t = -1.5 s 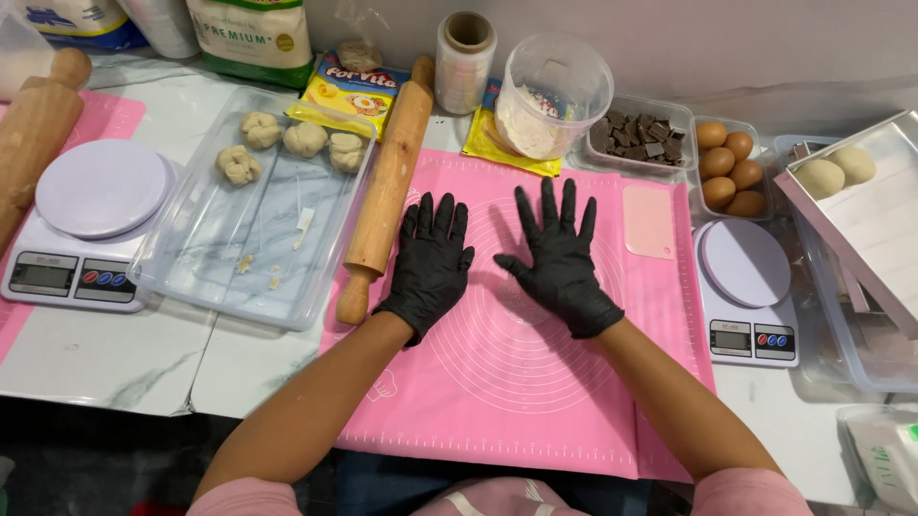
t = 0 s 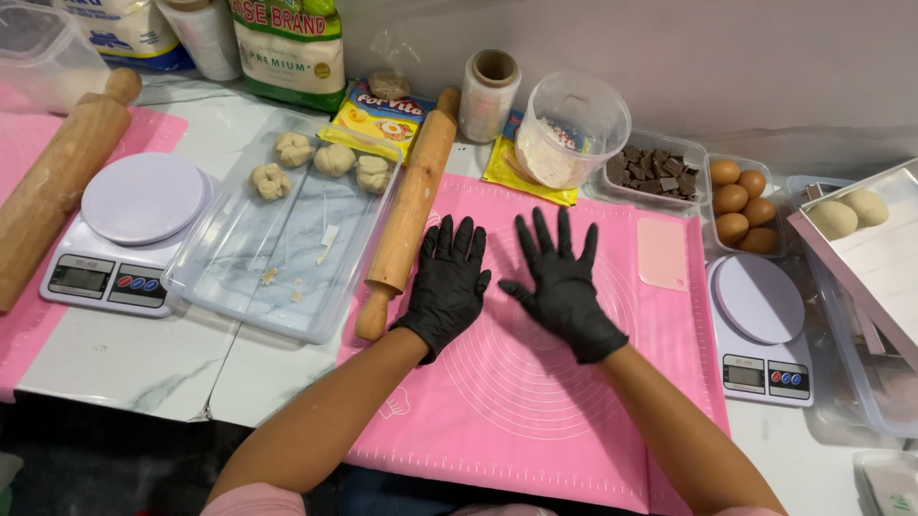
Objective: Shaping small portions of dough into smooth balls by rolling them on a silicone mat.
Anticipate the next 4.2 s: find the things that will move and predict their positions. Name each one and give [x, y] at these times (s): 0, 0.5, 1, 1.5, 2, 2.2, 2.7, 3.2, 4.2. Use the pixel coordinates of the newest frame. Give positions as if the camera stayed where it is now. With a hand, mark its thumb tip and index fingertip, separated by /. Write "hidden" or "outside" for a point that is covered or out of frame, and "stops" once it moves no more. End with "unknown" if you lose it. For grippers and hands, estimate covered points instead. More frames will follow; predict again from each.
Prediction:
small dough ball: hidden hidden [547, 329] hidden hidden hidden hidden hidden [579, 272]
right hand: [496, 291]/[514, 225] [493, 408]/[500, 307] [510, 366]/[522, 262] [484, 301]/[505, 217] [467, 374]/[488, 272] [496, 301]/[518, 219] [470, 392]/[477, 283] [524, 362]/[523, 292] [589, 220]/[566, 252]

